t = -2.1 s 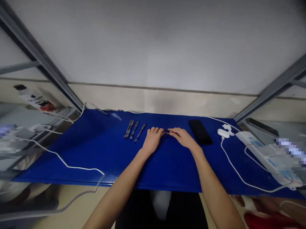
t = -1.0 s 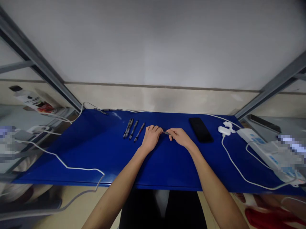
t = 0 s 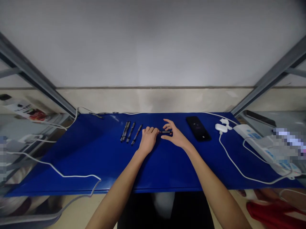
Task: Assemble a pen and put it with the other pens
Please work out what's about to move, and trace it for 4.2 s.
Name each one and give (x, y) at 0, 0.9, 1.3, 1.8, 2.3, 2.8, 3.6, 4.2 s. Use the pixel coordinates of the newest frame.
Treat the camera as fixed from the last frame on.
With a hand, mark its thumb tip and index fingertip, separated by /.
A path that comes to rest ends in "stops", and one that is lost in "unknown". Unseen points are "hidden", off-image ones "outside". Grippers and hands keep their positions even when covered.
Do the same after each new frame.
black pen with clear barrel: (159, 132) (153, 132) (153, 133) (153, 133) (150, 132) stops
dark pen grip and tip section: (166, 132) (177, 128) (173, 130) (168, 136) (168, 136) (168, 136) hidden hidden
left hand: (158, 132)/(158, 134) (157, 130)/(154, 135) (159, 130)/(154, 136) (160, 131)/(154, 136) (155, 128)/(152, 135) stops
right hand: (163, 135)/(164, 120) (177, 125)/(175, 119) (172, 128)/(172, 127) (168, 129)/(170, 134) (169, 127)/(171, 134) (168, 128)/(169, 130) stops

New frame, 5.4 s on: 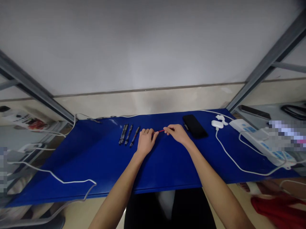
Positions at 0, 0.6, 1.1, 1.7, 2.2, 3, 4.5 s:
dark pen grip and tip section: hidden hidden (179, 127) (170, 126) (170, 126) (162, 133) hidden
left hand: (158, 133)/(154, 136) (156, 132)/(155, 135) (156, 132)/(154, 134) (155, 131)/(154, 134) (155, 131)/(154, 134) (159, 136)/(160, 132) (160, 135)/(160, 133)
right hand: (164, 128)/(166, 134) (181, 121)/(182, 124) (180, 128)/(180, 128) (169, 125)/(168, 124) (169, 125)/(168, 125) (161, 132)/(161, 132) (163, 130)/(168, 137)

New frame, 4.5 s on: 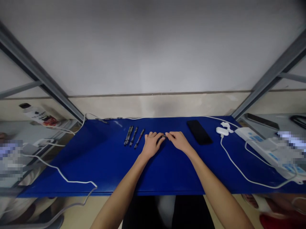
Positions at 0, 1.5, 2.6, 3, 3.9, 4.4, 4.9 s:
black pen with clear barrel: (161, 137) (173, 134) (183, 132) (182, 132) stops
left hand: (164, 138)/(164, 136) (172, 141)/(172, 143) (159, 136)/(159, 137) stops
right hand: (167, 133)/(172, 141) (182, 123)/(172, 131) (196, 122)/(193, 131) stops

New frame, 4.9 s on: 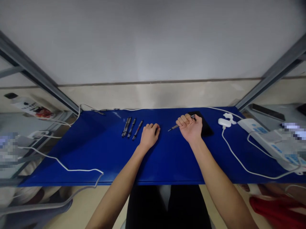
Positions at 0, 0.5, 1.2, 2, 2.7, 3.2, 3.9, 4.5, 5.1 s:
black pen with clear barrel: (181, 124) (181, 124) (182, 124) (181, 125) (180, 126) (180, 126) (181, 126) (177, 127) (168, 126)
left hand: (159, 128)/(159, 129) (160, 129)/(159, 129) (159, 129)/(157, 129) (159, 129)/(157, 129) (159, 129)/(157, 129) (159, 129)/(157, 129) (159, 129)/(157, 129) (166, 129)/(169, 136) (161, 126)/(162, 131)
right hand: (196, 112)/(193, 122) (195, 112)/(192, 123) (195, 113)/(191, 123) (194, 112)/(191, 123) (194, 112)/(192, 123) (193, 112)/(192, 123) (195, 112)/(191, 123) (186, 114)/(185, 125) (180, 114)/(175, 121)

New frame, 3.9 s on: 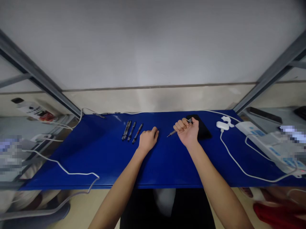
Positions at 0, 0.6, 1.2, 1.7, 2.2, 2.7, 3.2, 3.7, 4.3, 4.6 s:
black pen with clear barrel: (179, 128) (175, 130) (167, 129) (154, 130) (150, 129) (146, 131) hidden hidden hidden hidden
bunch of black pens: (131, 131) (131, 131) (131, 131) (131, 131) (131, 131) (130, 131) (131, 127) (137, 128) (163, 132) (161, 133)
left hand: (158, 132)/(156, 132) (164, 132)/(168, 139) (160, 129)/(161, 134) (155, 126)/(157, 128) (149, 130)/(148, 129) (145, 129)/(143, 129) (139, 127)/(132, 122) (142, 128)/(133, 122) (164, 137)/(167, 128) (158, 129)/(160, 124)
right hand: (192, 115)/(189, 126) (184, 117)/(183, 128) (178, 117)/(173, 124) (153, 142)/(159, 146) (156, 135)/(159, 141) (157, 136)/(160, 142) (156, 137)/(160, 143) (156, 137)/(158, 142) (180, 119)/(173, 124) (179, 119)/(168, 118)

